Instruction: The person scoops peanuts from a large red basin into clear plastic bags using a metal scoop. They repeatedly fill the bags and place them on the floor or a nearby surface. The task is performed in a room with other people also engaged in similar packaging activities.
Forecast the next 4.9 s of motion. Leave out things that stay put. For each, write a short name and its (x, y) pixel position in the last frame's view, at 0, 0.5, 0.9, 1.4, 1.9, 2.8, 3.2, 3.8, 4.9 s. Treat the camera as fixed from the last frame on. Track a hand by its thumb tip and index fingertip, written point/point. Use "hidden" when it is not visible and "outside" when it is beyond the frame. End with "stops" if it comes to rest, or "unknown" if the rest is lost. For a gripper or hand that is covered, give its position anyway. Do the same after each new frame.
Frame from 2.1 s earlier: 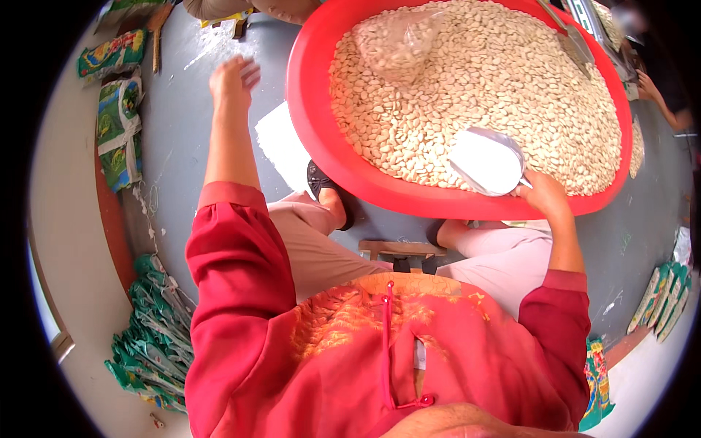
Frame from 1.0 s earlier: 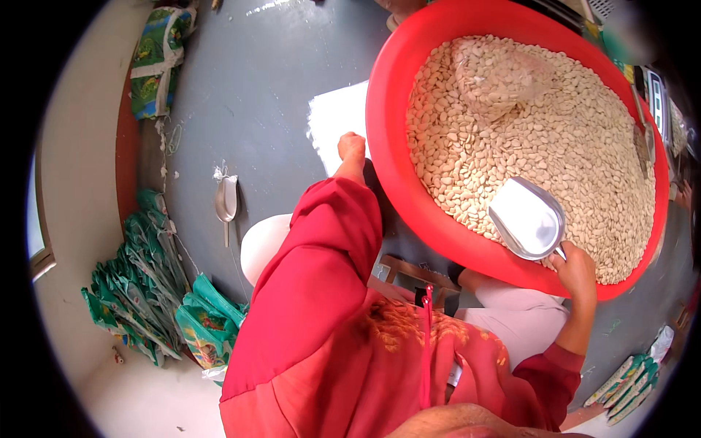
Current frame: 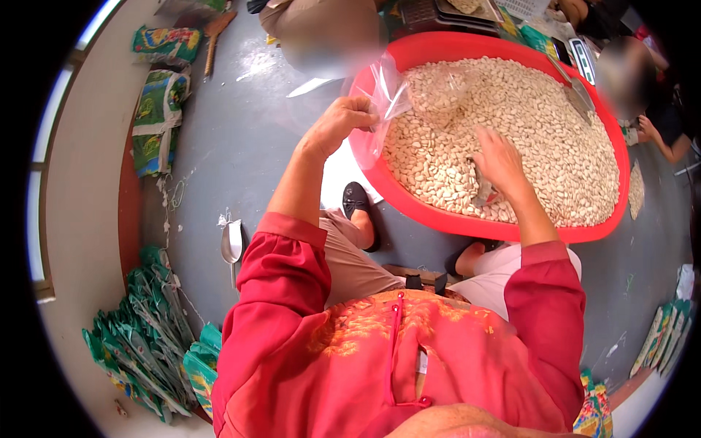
metal scoop: (481, 186) (481, 186) (481, 186) (481, 186) (489, 183) (437, 174) (500, 160) (503, 182) (513, 155)
clear plastic bag: (356, 101) (361, 116) (399, 112) (411, 110) (352, 86) (397, 115) (400, 111) (402, 134) (448, 138)
left hand: (376, 118)/(378, 119) (387, 114)/(382, 112) (397, 118)/(398, 111) (415, 152)/(440, 154) (374, 106)/(394, 92) (383, 138)/(407, 133) (414, 143)/(429, 139) (425, 171)/(427, 173) (429, 139)/(434, 107)
right hand: (481, 155)/(480, 134) (412, 141)/(413, 137) (395, 152)/(393, 133) (451, 129)/(461, 108) (503, 200)/(507, 197) (457, 191)/(462, 187) (516, 194)/(521, 188) (518, 219)/(521, 212) (545, 191)/(547, 183)

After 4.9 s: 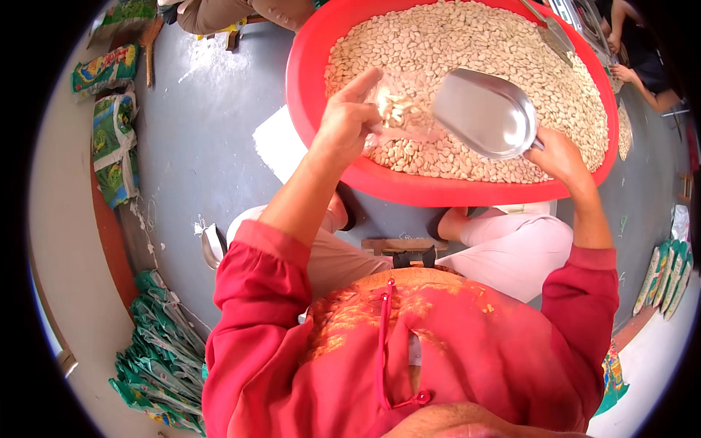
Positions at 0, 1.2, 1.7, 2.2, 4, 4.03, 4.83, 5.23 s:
metal scoop: (486, 113) (486, 112) (451, 114) (510, 93) (429, 121) (433, 118) (439, 20) (411, 95)
clear plastic bag: (403, 107) (409, 118) (401, 127) (360, 38) (367, 64) (364, 67) (339, 70) (369, 41)
left hand: (379, 114)/(381, 72) (399, 118)/(397, 83) (400, 113)/(395, 79) (340, 25)/(319, 10) (350, 43)/(351, 46) (347, 44)/(349, 46) (317, 14)/(319, 17) outside
right hand: (528, 152)/(529, 142) (528, 150)/(527, 146) (504, 128)/(504, 120) (546, 122)/(549, 118) (464, 132)/(464, 131) (464, 131)/(464, 130) (457, 34)/(459, 34) (446, 107)/(446, 106)

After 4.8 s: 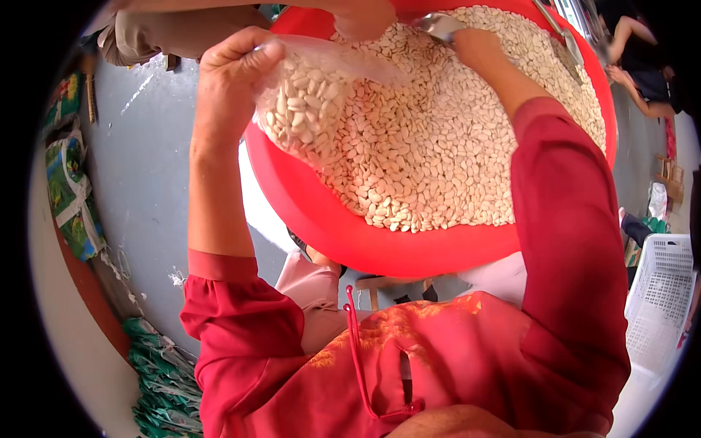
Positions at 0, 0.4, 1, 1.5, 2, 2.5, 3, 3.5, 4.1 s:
metal scoop: (440, 26) (406, 133) (469, 181) (502, 191) (473, 173) (473, 206) stops
clear plastic bag: (309, 101) (346, 55) (411, 47) stops
clear plastic bag: hidden hidden hidden (272, 185) (269, 185) (192, 174) (412, 182) (407, 166) (453, 170)
left hand: (276, 44)/(281, 49) outside (227, 105)/(232, 100) (303, 184)/(298, 186) (274, 193)/(275, 193) (244, 238)/(246, 245) (440, 279)/(433, 286) (441, 183)/(436, 167) (452, 212)/(446, 206)
right hand: (462, 46)/(462, 44) (450, 150)/(449, 148) (505, 217)/(505, 209) (528, 219)/(530, 208) (491, 199)/(496, 195) (482, 207)/(488, 172) (463, 209)/(446, 203) (440, 236)/(435, 225) (400, 242)/(395, 228)

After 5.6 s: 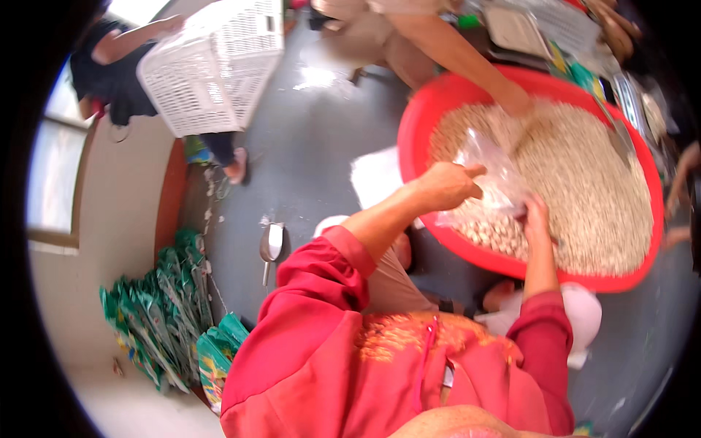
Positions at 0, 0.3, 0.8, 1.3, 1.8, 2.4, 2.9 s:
metal scoop: hidden hidden (519, 215) (553, 234) (484, 199) (538, 201) (519, 193)
clear plastic bag: (487, 181) (469, 185) (420, 158) (441, 159) (438, 161) (466, 178) (501, 199)
left hand: (465, 192)/(476, 197) (432, 156)/(436, 154) (427, 147)/(446, 135) (433, 143)/(444, 117) (437, 144)/(446, 113) (495, 166)/(496, 141) (511, 176)/(515, 153)
right hand: (524, 194)/(522, 188) (515, 194)/(510, 193) (530, 226)/(530, 226) (572, 260)/(575, 262) (496, 221)/(500, 220) (558, 238)/(566, 236) (545, 209)/(546, 209)

